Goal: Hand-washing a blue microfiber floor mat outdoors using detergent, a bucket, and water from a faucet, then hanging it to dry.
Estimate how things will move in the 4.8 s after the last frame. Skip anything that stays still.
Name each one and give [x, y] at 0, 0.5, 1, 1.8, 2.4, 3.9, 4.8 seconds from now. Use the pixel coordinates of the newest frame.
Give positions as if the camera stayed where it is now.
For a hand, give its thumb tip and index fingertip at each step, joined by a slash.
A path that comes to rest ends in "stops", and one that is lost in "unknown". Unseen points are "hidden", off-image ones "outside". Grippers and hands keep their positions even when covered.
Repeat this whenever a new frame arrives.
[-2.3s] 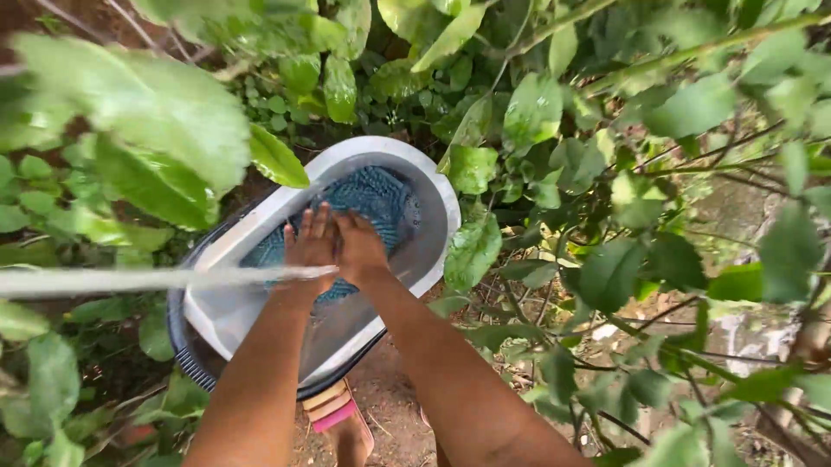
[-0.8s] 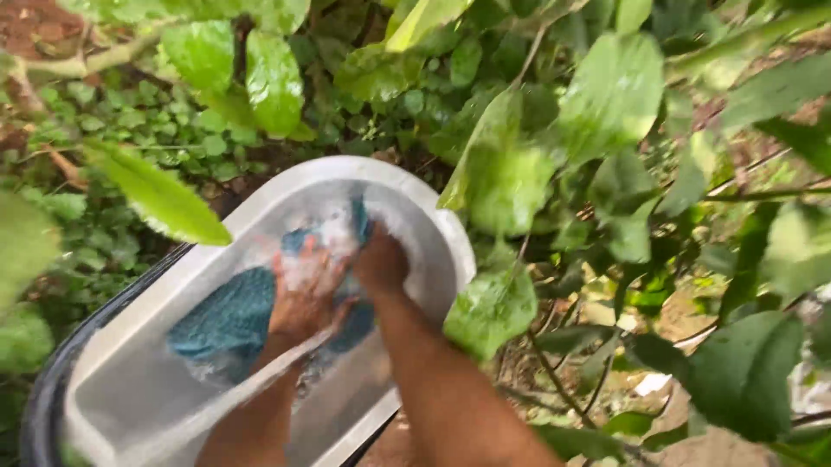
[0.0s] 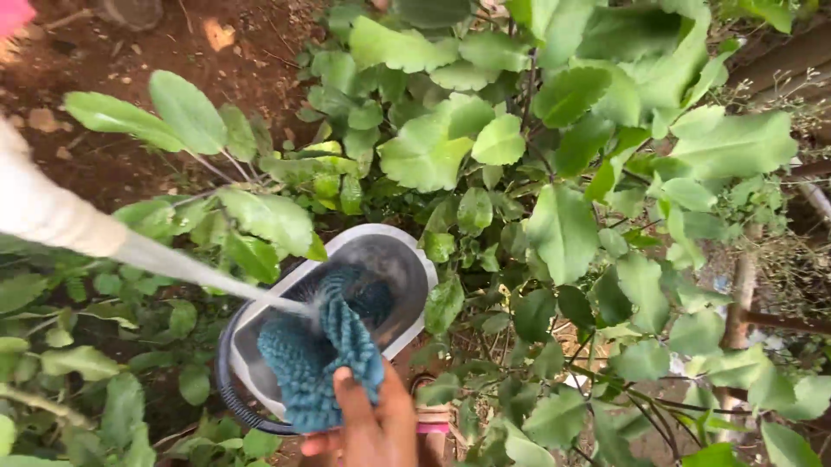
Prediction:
blue microfiber floor mat: [325, 344] [342, 307] [363, 294] [356, 284] [361, 281] hidden [305, 381]
left hand: [336, 386]/[327, 368] [328, 326]/[309, 311] [349, 316]/[324, 308] [345, 319]/[331, 306] [337, 339]/[325, 337] unknown
right hand: [341, 374]/[340, 344] [383, 285]/[392, 291] [357, 293]/[361, 283] [345, 300]/[359, 294] [346, 334]/[356, 317] unknown

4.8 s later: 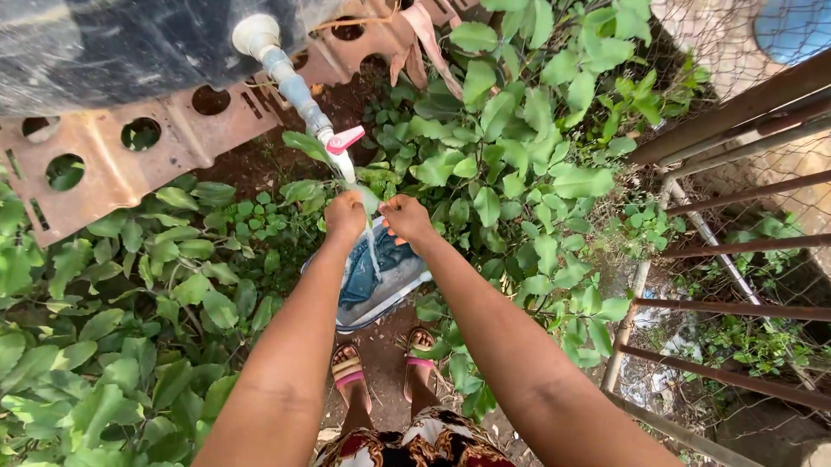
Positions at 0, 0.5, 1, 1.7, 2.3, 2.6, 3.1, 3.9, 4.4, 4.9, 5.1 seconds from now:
blue microfiber floor mat: [370, 259] [367, 261] [395, 241] [394, 243] [384, 258] [391, 255] [387, 261] [371, 256] [386, 265] [385, 267] [377, 272]
left hand: [359, 202]/[360, 193] [363, 208]/[367, 202] [366, 207]/[367, 211] [362, 250]/[367, 248] [380, 269]/[358, 255] [389, 289]/[380, 275] [383, 263]/[383, 258] [347, 248]/[346, 245] [379, 297]/[373, 287] [384, 286]/[384, 265] [386, 289]/[385, 270]
right hand: [377, 207]/[383, 215] [381, 230]/[377, 224] [370, 240]/[366, 239] [379, 255]/[375, 248] [399, 268]/[401, 265] [407, 283]/[407, 264] [389, 280]/[387, 255] [391, 246]/[401, 237] [406, 284]/[411, 270] [392, 282]/[402, 263] [382, 285]/[399, 270]

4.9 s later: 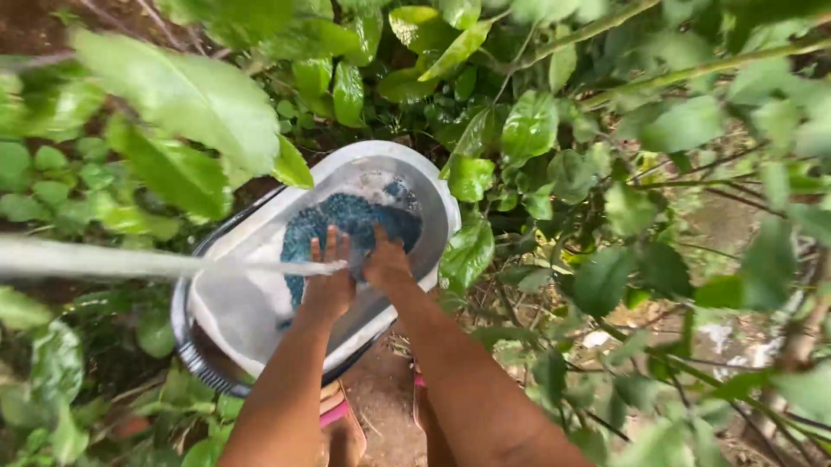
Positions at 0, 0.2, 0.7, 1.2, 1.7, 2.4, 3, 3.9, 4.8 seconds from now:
blue microfiber floor mat: [348, 236] [338, 238] [348, 243] [255, 392] hidden hidden hidden hidden hidden
left hand: [350, 274]/[344, 236] [357, 269]/[353, 234] [357, 318]/[346, 276] [190, 395]/[183, 361] unknown
right hand: [366, 259]/[381, 221] [351, 258]/[379, 228] [370, 252]/[386, 243] [336, 430]/[380, 386] unknown

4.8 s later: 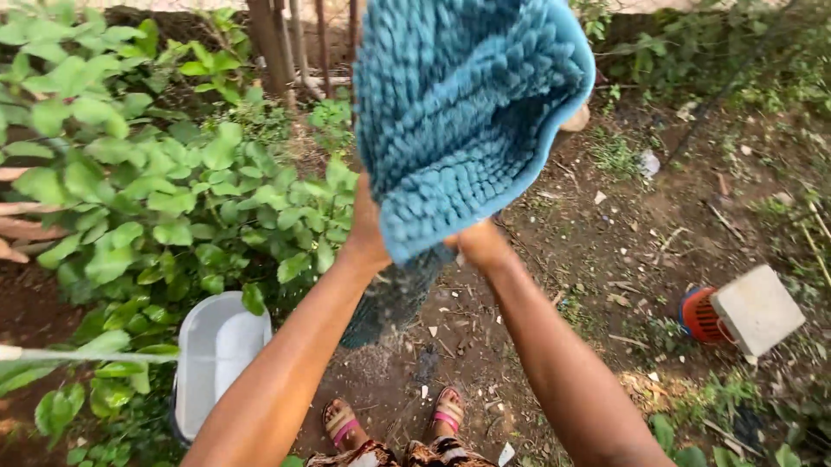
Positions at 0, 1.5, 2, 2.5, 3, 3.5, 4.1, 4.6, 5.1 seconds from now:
blue microfiber floor mat: [448, 149] [724, 145] [702, 54] outside outside outside outside outside outside
left hand: [417, 190]/[420, 157] [751, 151]/[731, 108] [685, 80]/[684, 53] outside outside outside outside outside outside
right hand: [427, 236]/[426, 195] [625, 167]/[658, 146] [681, 57]/[678, 51] [647, 37]/[656, 17] outside [661, 11]/outside outside outside outside

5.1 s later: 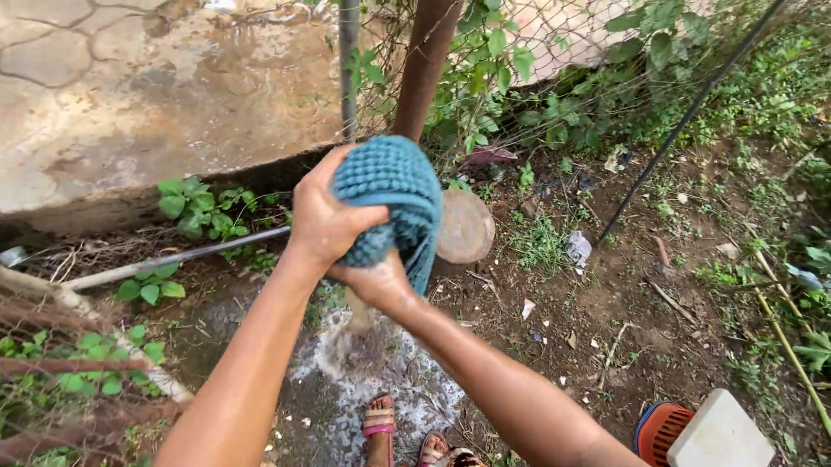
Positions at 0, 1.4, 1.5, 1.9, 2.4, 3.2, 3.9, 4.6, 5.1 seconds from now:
blue microfiber floor mat: [390, 208] outside outside outside outside outside outside outside outside
left hand: [382, 207]/[374, 153] outside outside outside outside outside outside outside outside
right hand: [320, 266]/[340, 216] outside outside outside outside outside outside outside outside

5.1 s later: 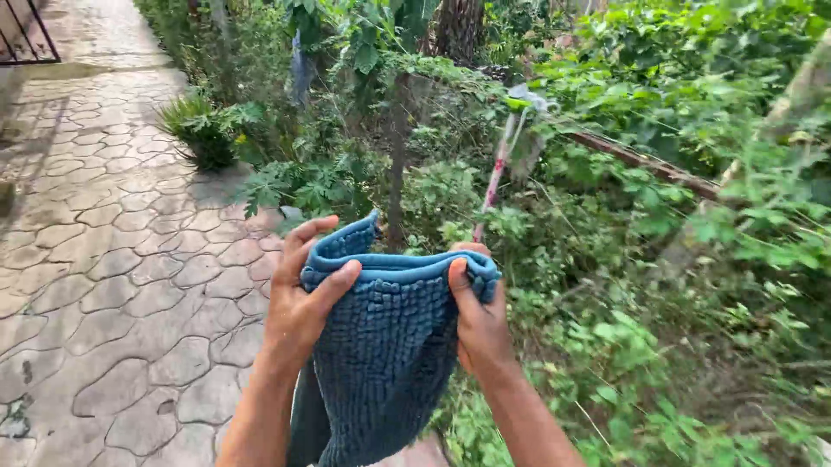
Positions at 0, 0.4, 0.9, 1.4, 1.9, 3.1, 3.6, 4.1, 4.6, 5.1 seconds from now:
blue microfiber floor mat: [383, 337] [303, 206] [298, 132] [326, 101] [341, 97] [332, 67] [333, 33] [367, 104] [340, 59] [372, 96]
left hand: [352, 268]/[350, 252] [294, 151]/[293, 160] [318, 89]/[315, 97] [336, 63]/[337, 76] [363, 68]/[373, 78] [338, 33]/[339, 45] outside/[326, 5] [394, 66]/[398, 55] [360, 4]/[361, 9] [332, 131]/[334, 134]
right hand: [457, 264]/[450, 253] [312, 152]/[282, 172] [308, 105]/[306, 113] [340, 70]/[340, 78] [351, 77]/[353, 80] [358, 49]/[359, 53] outside [403, 52]/[406, 55] [362, 53]/[369, 46] [366, 105]/[380, 111]

